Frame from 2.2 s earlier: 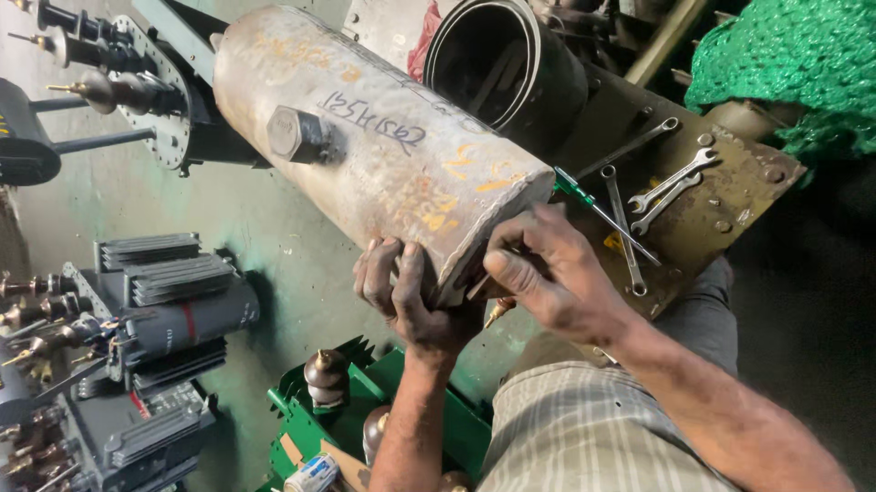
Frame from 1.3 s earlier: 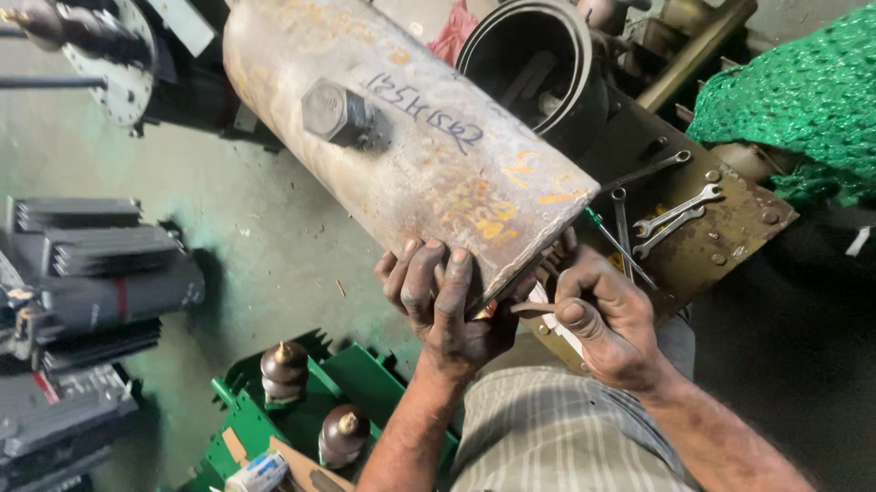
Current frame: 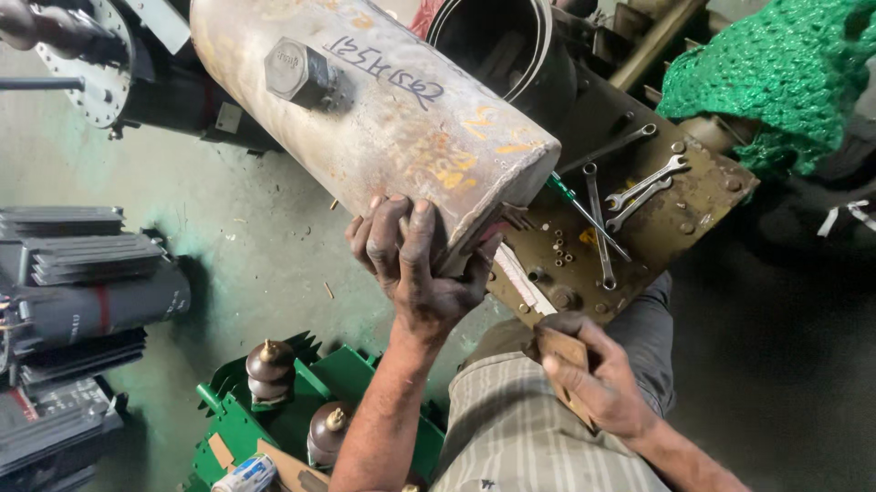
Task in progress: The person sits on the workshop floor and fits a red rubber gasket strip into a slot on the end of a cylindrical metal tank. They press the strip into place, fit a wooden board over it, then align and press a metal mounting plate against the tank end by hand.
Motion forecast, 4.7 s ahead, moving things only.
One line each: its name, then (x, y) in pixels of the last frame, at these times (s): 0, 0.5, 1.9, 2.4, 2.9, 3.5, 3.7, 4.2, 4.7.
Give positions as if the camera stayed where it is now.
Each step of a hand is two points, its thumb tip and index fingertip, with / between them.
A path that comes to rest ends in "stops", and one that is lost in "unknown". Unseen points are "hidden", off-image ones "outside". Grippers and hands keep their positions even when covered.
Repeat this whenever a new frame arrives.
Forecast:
brown slotted rectangular gasket board: (568, 372) (514, 256) (498, 250) (505, 249) (495, 250) (469, 247) (470, 246) (456, 245) (461, 240)
left hand: (494, 230)/(427, 205) (495, 234)/(426, 210) (492, 235)/(418, 205) (490, 237)/(419, 206) (482, 249)/(405, 207) (464, 290)/(376, 208) (461, 276)/(372, 211) (447, 266)/(363, 205) (464, 285)/(356, 207)
right hand: (553, 363)/(546, 325) (514, 269)/(528, 229) (498, 280)/(518, 245) (514, 298)/(503, 263) (515, 272)/(522, 260) (479, 253)/(504, 227) (479, 250)/(503, 224) (471, 244)/(487, 213) (496, 248)/(517, 222)

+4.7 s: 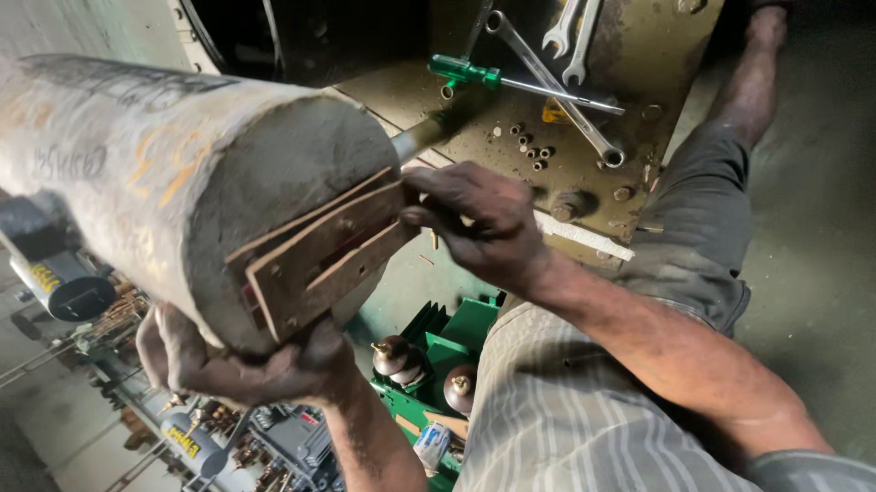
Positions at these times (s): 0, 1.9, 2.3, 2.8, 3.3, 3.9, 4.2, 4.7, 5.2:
brown slotted rectangular gasket board: (335, 257) (365, 300) (351, 266) (339, 244) (350, 262) (329, 251) (310, 264) (325, 267) (338, 263)
left hand: (329, 333)/(179, 311) (288, 337)/(130, 331) (297, 307)/(154, 312) (300, 314)/(149, 302) (285, 298)/(148, 309) (317, 338)/(152, 309) (311, 343)/(145, 317) (314, 326)/(160, 312) (318, 314)/(163, 315)
right hand: (414, 218)/(411, 176) (439, 264)/(429, 250) (407, 250)/(396, 213) (388, 251)/(377, 222) (431, 197)/(407, 175) (408, 229)/(411, 185) (401, 234)/(395, 208) (407, 225)/(406, 205) (417, 212)/(403, 203)

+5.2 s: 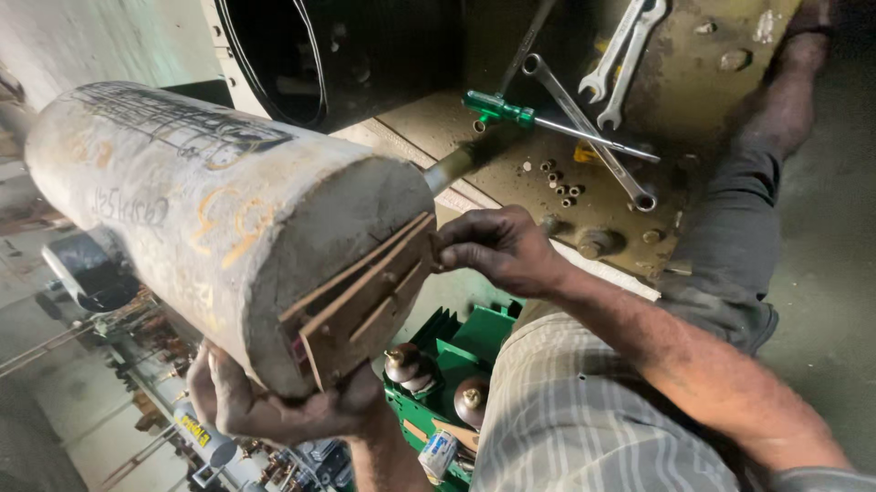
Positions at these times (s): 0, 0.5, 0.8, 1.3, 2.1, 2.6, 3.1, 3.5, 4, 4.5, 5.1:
brown slotted rectangular gasket board: (372, 301) (414, 335) (390, 290) (368, 282) (350, 292) (340, 278) (355, 275) (351, 269) (371, 281) (349, 255) (368, 264)
left hand: (365, 369)/(226, 359) (331, 352)/(210, 365) (352, 344)/(222, 347) (349, 304)/(209, 327) (326, 286)/(171, 326) (321, 285)/(169, 323) (324, 277)/(173, 301) (336, 346)/(204, 284) (319, 338)/(214, 303) (348, 313)/(278, 308) (342, 300)/(296, 314)
right hand: (447, 256)/(435, 246) (474, 265)/(469, 257) (454, 272)/(454, 251) (373, 321)/(364, 248) (364, 266)/(349, 256) (363, 281)/(341, 257) (394, 267)/(338, 278) (378, 268)/(346, 270) (393, 262)/(381, 286) (446, 202)/(440, 181) (416, 238)/(401, 209)

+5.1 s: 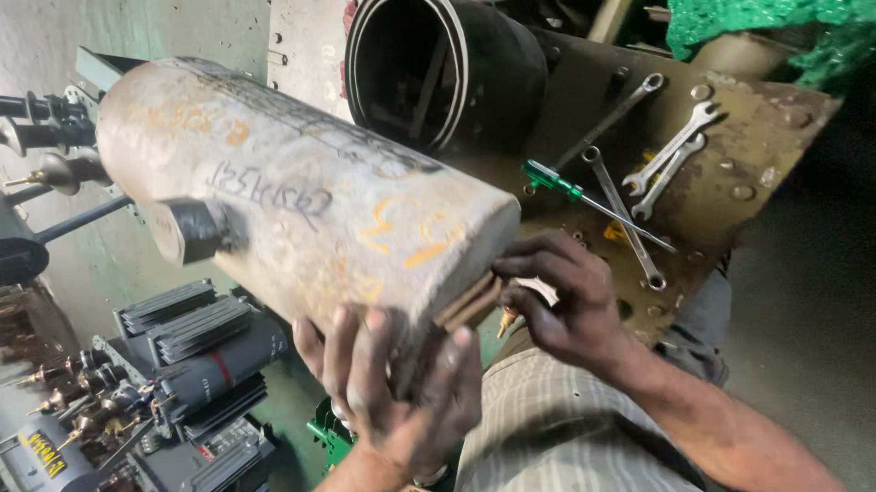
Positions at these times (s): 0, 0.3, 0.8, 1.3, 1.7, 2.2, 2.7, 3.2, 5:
brown slotted rectangular gasket board: (468, 307) (471, 307) (457, 317) (452, 315) (459, 325) (473, 336) (463, 309) (505, 335) (456, 293)
left hand: (458, 335)/(458, 342) (477, 331)/(456, 333) (478, 311)/(359, 333) (468, 314)/(353, 350) (485, 328)/(376, 406) (517, 323)/(439, 342) (488, 303)/(393, 361) (550, 306)/(467, 347) (491, 302)/(383, 368)
right hand: (506, 293)/(504, 268) (491, 287)/(495, 263) (504, 291)/(490, 266) (498, 286)/(494, 263) (506, 293)/(503, 266) (504, 289)/(503, 281) (512, 278)/(506, 256) (538, 283)/(514, 263) (505, 269)/(499, 245)

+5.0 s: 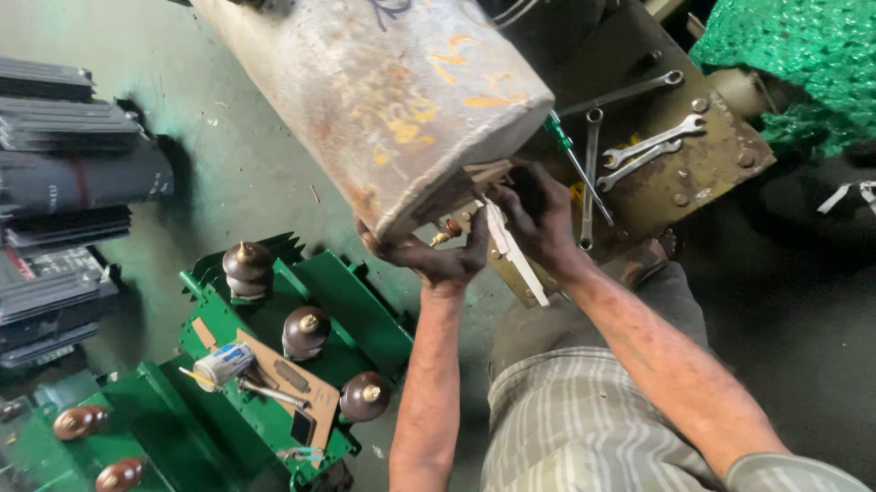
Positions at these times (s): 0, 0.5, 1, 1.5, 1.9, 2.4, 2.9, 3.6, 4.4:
brown slotted rectangular gasket board: (465, 189) (469, 210) (444, 176) (453, 188) (452, 186) (449, 180) (434, 177) (474, 148) (471, 139)
left hand: (477, 213)/(371, 228) (442, 212)/(471, 203) (465, 200)/(385, 189) (448, 192)/(329, 183) (440, 199)/(338, 173) (413, 206)/(351, 153) (421, 204)/(355, 157) (467, 167)/(401, 102) (467, 192)/(358, 143)
right hand: (500, 190)/(504, 168) (498, 203)/(502, 181) (482, 183)/(493, 159) (452, 181)/(522, 127) (453, 182)/(521, 129) (462, 178)/(522, 107) (488, 172)/(542, 113) (545, 146)/(516, 120) (548, 118)/(541, 90)

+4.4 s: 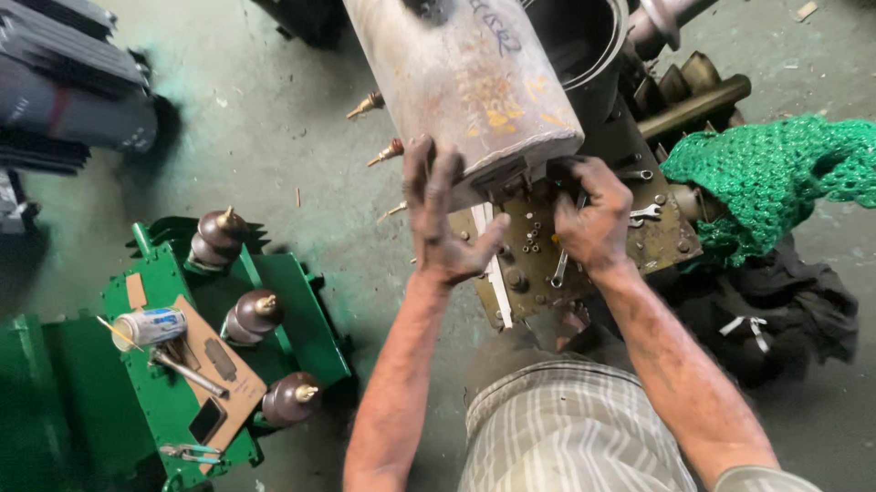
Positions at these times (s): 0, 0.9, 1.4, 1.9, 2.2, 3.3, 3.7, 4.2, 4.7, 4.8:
brown slotted rectangular gasket board: (509, 179) (515, 179) (512, 178) (515, 171) (508, 164) (524, 157) stops
slotted metal mounting plate: hidden hidden hidden hidden hidden (414, 114) (414, 114) (415, 85) (408, 123) (396, 171)
left hand: (495, 213)/(443, 153) (535, 205)/(433, 182) (531, 189)/(436, 175) (520, 197)/(439, 170) (504, 184)/(437, 165) (493, 220)/(412, 215) (458, 257)/(430, 246) (443, 85)/(379, 54) (423, 101)/(403, 89) (412, 161)/(404, 135)
right hand: (559, 184)/(560, 165) (549, 179)/(552, 159) (550, 176)/(552, 157) (555, 201)/(558, 153) (522, 185)/(550, 153) (593, 268)/(607, 245) (604, 291)/(617, 278) (514, 337)/(523, 319) (523, 347)/(537, 332) (514, 338)/(529, 317)

